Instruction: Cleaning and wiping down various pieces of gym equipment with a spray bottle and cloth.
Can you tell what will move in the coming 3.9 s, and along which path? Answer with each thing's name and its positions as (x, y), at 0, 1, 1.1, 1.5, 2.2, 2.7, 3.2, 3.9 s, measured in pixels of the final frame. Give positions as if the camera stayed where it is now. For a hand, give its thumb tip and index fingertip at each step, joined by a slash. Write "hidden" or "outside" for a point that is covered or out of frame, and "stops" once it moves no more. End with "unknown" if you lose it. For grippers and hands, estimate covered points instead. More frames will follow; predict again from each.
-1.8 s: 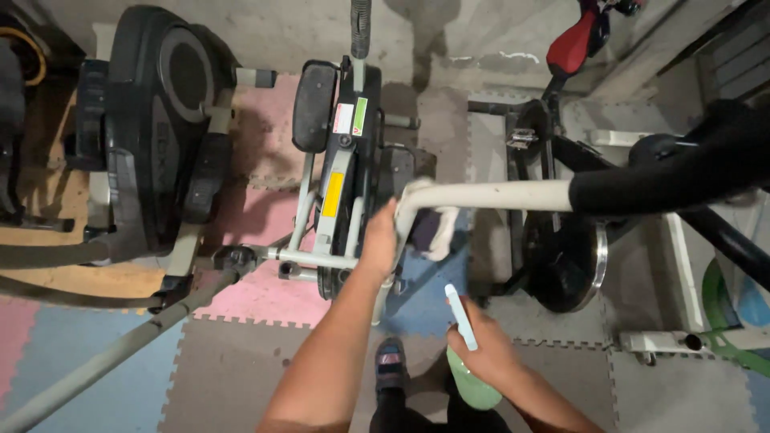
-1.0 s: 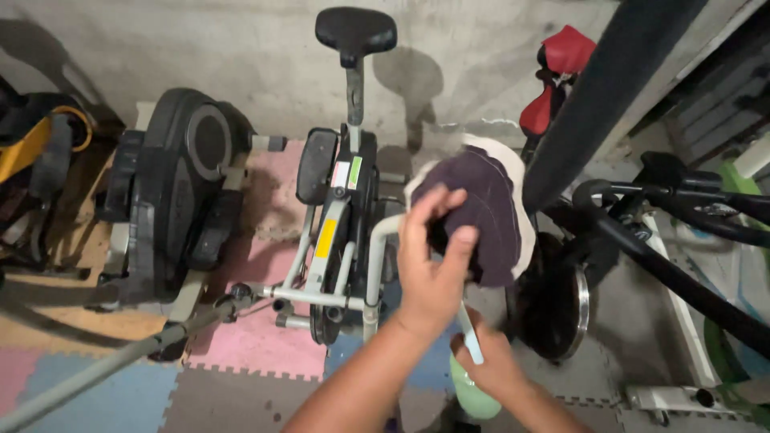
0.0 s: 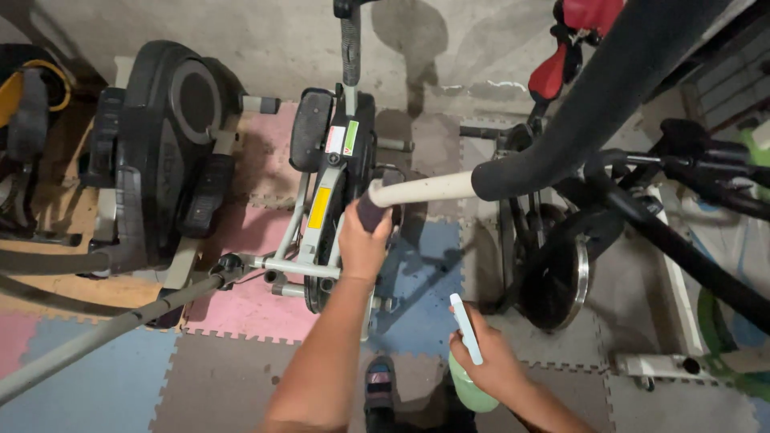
purple and white cloth: (373, 209) (388, 198) (410, 180) (578, 164) (571, 163) (539, 174) outside outside
green spray bottle: (472, 364) (475, 372) (477, 368) (482, 362) (502, 367) (562, 351) (597, 324) (588, 283)
left hand: (389, 217)/(364, 200) (403, 210)/(374, 187) (425, 208)/(399, 168) (573, 193)/(551, 110) (588, 192)/(594, 158) (542, 181)/(534, 134) outside unknown
right hand: (453, 341)/(452, 308) (458, 352)/(457, 315) (458, 350)/(457, 314) (467, 347)/(465, 309) (485, 355)/(477, 312) (549, 326)/(553, 277) (587, 316)/(586, 264) (561, 294)/(563, 249)

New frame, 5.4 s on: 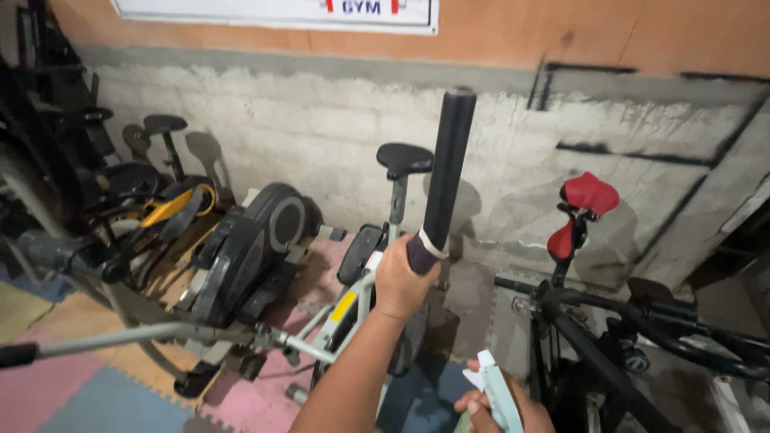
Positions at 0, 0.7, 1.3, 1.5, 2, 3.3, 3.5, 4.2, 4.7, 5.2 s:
purple and white cloth: (423, 253) (402, 261) (371, 319) (371, 341) (363, 342) (409, 252) (450, 222) (483, 74) (474, 120) (442, 237)
green spray bottle: (491, 399) (461, 409) (410, 422) (401, 424) (394, 426) (428, 392) (447, 387) (468, 383) (471, 390) (466, 391)
left hand: (435, 265)/(417, 239) (411, 276)/(402, 261) (382, 319)/(373, 315) (378, 345)/(372, 342) (375, 344)/(372, 339) (385, 281)/(410, 258) (455, 234)/(440, 186) (480, 114)/(474, 42) (475, 120)/(496, 108) (460, 252)/(430, 222)
right hand: (475, 406)/(474, 365) (443, 407)/(444, 373) (394, 412)/(402, 386) (387, 416)/(399, 387) (379, 421)/(391, 390) (413, 387)/(420, 355) (432, 382)/(440, 347) (453, 393)/(456, 354) (451, 392)/(460, 362) (450, 387)/(458, 354)

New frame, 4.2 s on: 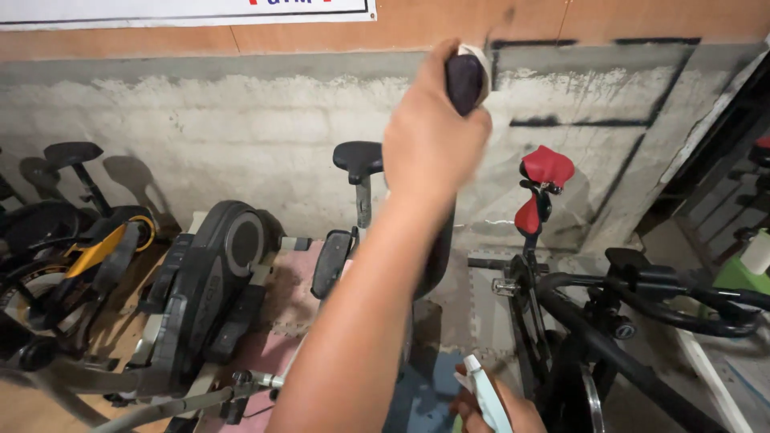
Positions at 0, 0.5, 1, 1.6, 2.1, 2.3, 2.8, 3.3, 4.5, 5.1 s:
purple and white cloth: (467, 78) (467, 132) (438, 256) (403, 247) (452, 119) (452, 116) (436, 263) (428, 255) outside outside
green spray bottle: (485, 399) (489, 407) (485, 409) (492, 399) (507, 402) (513, 407) (510, 397) (473, 376) outside outside
left hand: (468, 122)/(453, 42) (471, 133)/(489, 115) (460, 268)/(422, 241) (386, 259)/(408, 266) (465, 151)/(426, 95) (476, 140)/(397, 80) (449, 278)/(429, 245) (437, 282)/(414, 216) outside outside/(271, 432)
right hand: (471, 414)/(466, 371) (470, 414)/(471, 377) (468, 409)/(468, 370) (484, 409)/(473, 366) (492, 410)/(491, 367) (495, 414)/(494, 374) (491, 391)/(500, 329) (465, 367)/(452, 312) outside/(432, 416) outside/(357, 422)

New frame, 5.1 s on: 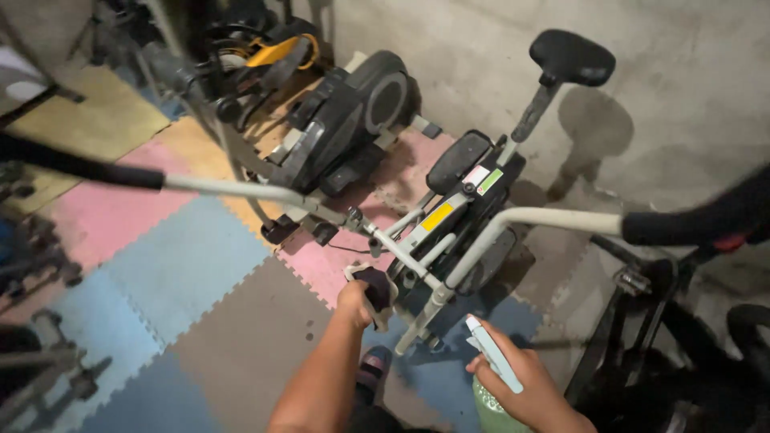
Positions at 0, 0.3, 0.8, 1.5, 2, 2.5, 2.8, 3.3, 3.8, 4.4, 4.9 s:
purple and white cloth: (374, 291) (380, 270) (395, 270) (390, 233) (430, 208) (433, 241) (453, 230) (432, 246) (462, 225) (423, 253) (459, 215)
green spray bottle: (496, 379) (462, 350) (451, 355) (459, 343) (440, 316) (430, 287) (423, 288) (419, 285) (426, 276) (422, 288) (422, 274)
left hand: (364, 286)/(371, 283) (369, 259)/(375, 261) (381, 260)/(386, 262) (394, 242)/(398, 238) (423, 222)/(429, 203) (436, 266)/(437, 249) (454, 248)/(458, 234) (420, 267)/(435, 251) (464, 241)/(470, 227) (398, 263)/(413, 268) (443, 224)/(458, 217)
right hand: (483, 373)/(476, 329) (449, 342)/(451, 311) (442, 341)/(450, 317) (450, 333)/(461, 307) (434, 318)/(449, 292) (424, 283)/(431, 270) (428, 275)/(417, 281) (416, 290)/(427, 265) (424, 268)/(422, 264) (415, 290)/(428, 269) (415, 279)/(428, 257)

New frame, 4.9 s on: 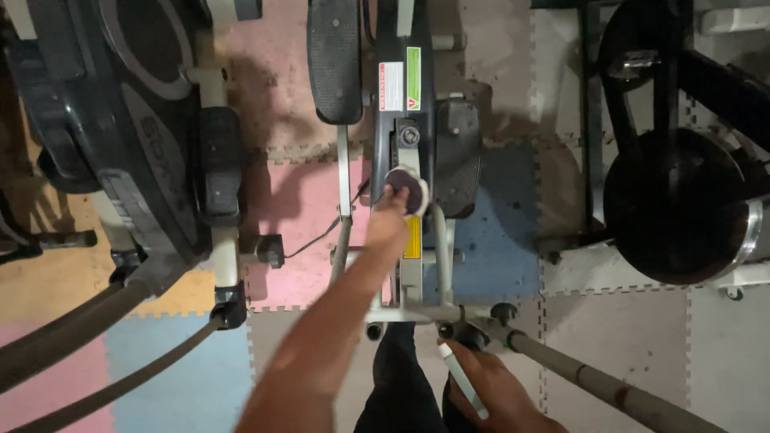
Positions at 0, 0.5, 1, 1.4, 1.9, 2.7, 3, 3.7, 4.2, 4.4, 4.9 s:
purple and white cloth: (405, 191) (375, 268) (388, 217) (377, 243) (378, 255) (464, 252) (467, 235) (454, 304) (362, 288) (364, 293) (351, 378)
green spray bottle: (462, 385) (460, 389) (443, 398) (456, 403) (493, 426) outside outside outside outside outside outside
left hand: (398, 224)/(405, 192) (396, 303)/(389, 270) (384, 226)/(372, 204) (381, 264)/(369, 265) (381, 279)/(372, 274) (476, 277)/(466, 252) (485, 272)/(469, 230) (475, 320)/(473, 306) (379, 307)/(359, 285) (387, 302)/(354, 284) (340, 382)/(347, 367)
right hand: (458, 398)/(443, 343) (452, 397)/(440, 347) (442, 410)/(425, 352) (451, 417)/(436, 365) outside/(471, 385) outside/(513, 394) outside/(515, 400) outside outside outside outside

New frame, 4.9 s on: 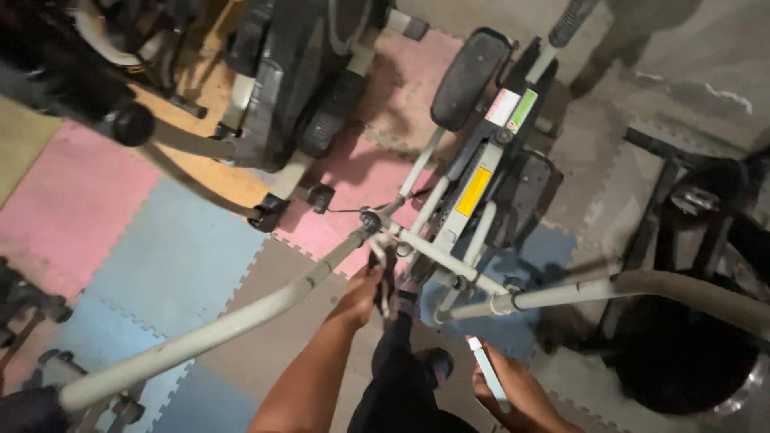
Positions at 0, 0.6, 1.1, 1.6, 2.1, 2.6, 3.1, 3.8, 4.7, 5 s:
purple and white cloth: (384, 277) (344, 254) (359, 257) (337, 270) (316, 316) (263, 376) (246, 282) (254, 272) hidden hidden
green spray bottle: (488, 378) (430, 363) (411, 343) (411, 350) (423, 370) (432, 412) (407, 416) outside outside outside
left hand: (377, 271)/(383, 270) (325, 236)/(335, 244) (351, 243)/(356, 247) (330, 256)/(339, 257) (288, 286)/(315, 284) (263, 389)/(245, 360) (254, 306)/(234, 255) (268, 286)/(262, 251) unknown
right hand: (480, 357)/(477, 368) (430, 330)/(420, 359) (406, 350)/(393, 307) (404, 357)/(393, 314) (410, 382)/(402, 333) (416, 417)/(406, 366) (394, 421)/(388, 372) outside/(330, 392) outside outside

